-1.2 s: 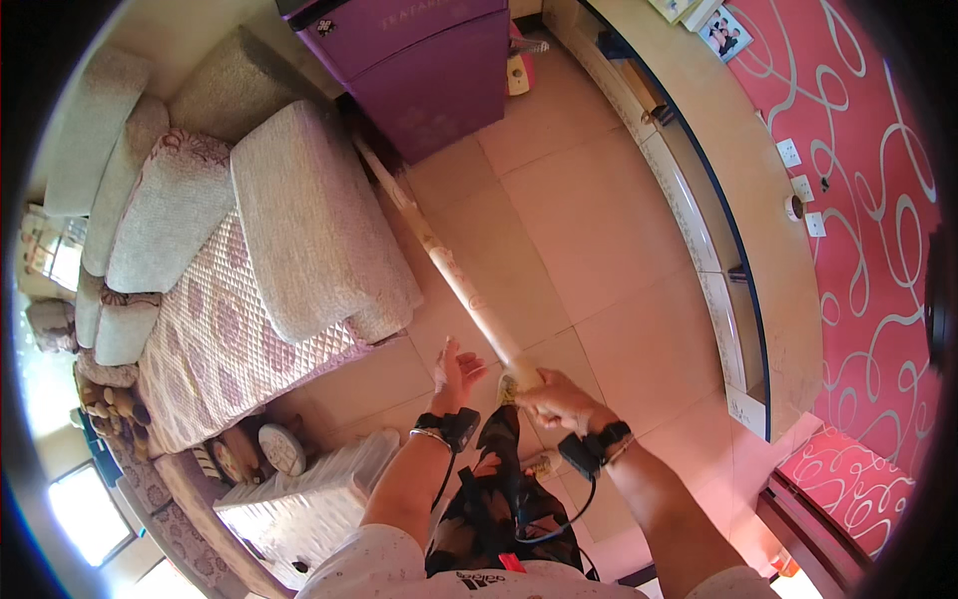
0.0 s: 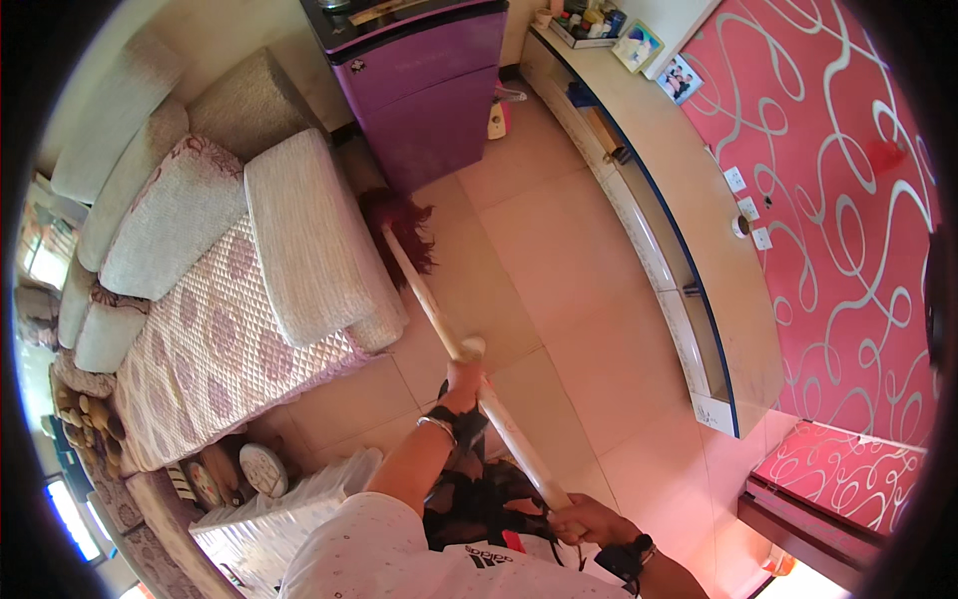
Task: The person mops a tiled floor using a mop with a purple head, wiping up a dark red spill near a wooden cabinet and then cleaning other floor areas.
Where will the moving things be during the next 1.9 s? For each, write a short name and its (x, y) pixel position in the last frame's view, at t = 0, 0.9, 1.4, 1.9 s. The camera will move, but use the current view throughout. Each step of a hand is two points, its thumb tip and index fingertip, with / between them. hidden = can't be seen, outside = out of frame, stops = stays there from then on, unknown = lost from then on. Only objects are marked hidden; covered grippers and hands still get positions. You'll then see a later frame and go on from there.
wooden-handled mop with purple head: (446, 334) (442, 263) (527, 350) (562, 339)
left hand: (483, 361)/(480, 364) (461, 286)/(455, 292) (537, 405)/(542, 394) (492, 331)/(485, 324)
right hand: (554, 521)/(556, 518) (579, 442)/(580, 445) (643, 568)/(637, 562) (652, 552)/(646, 543)

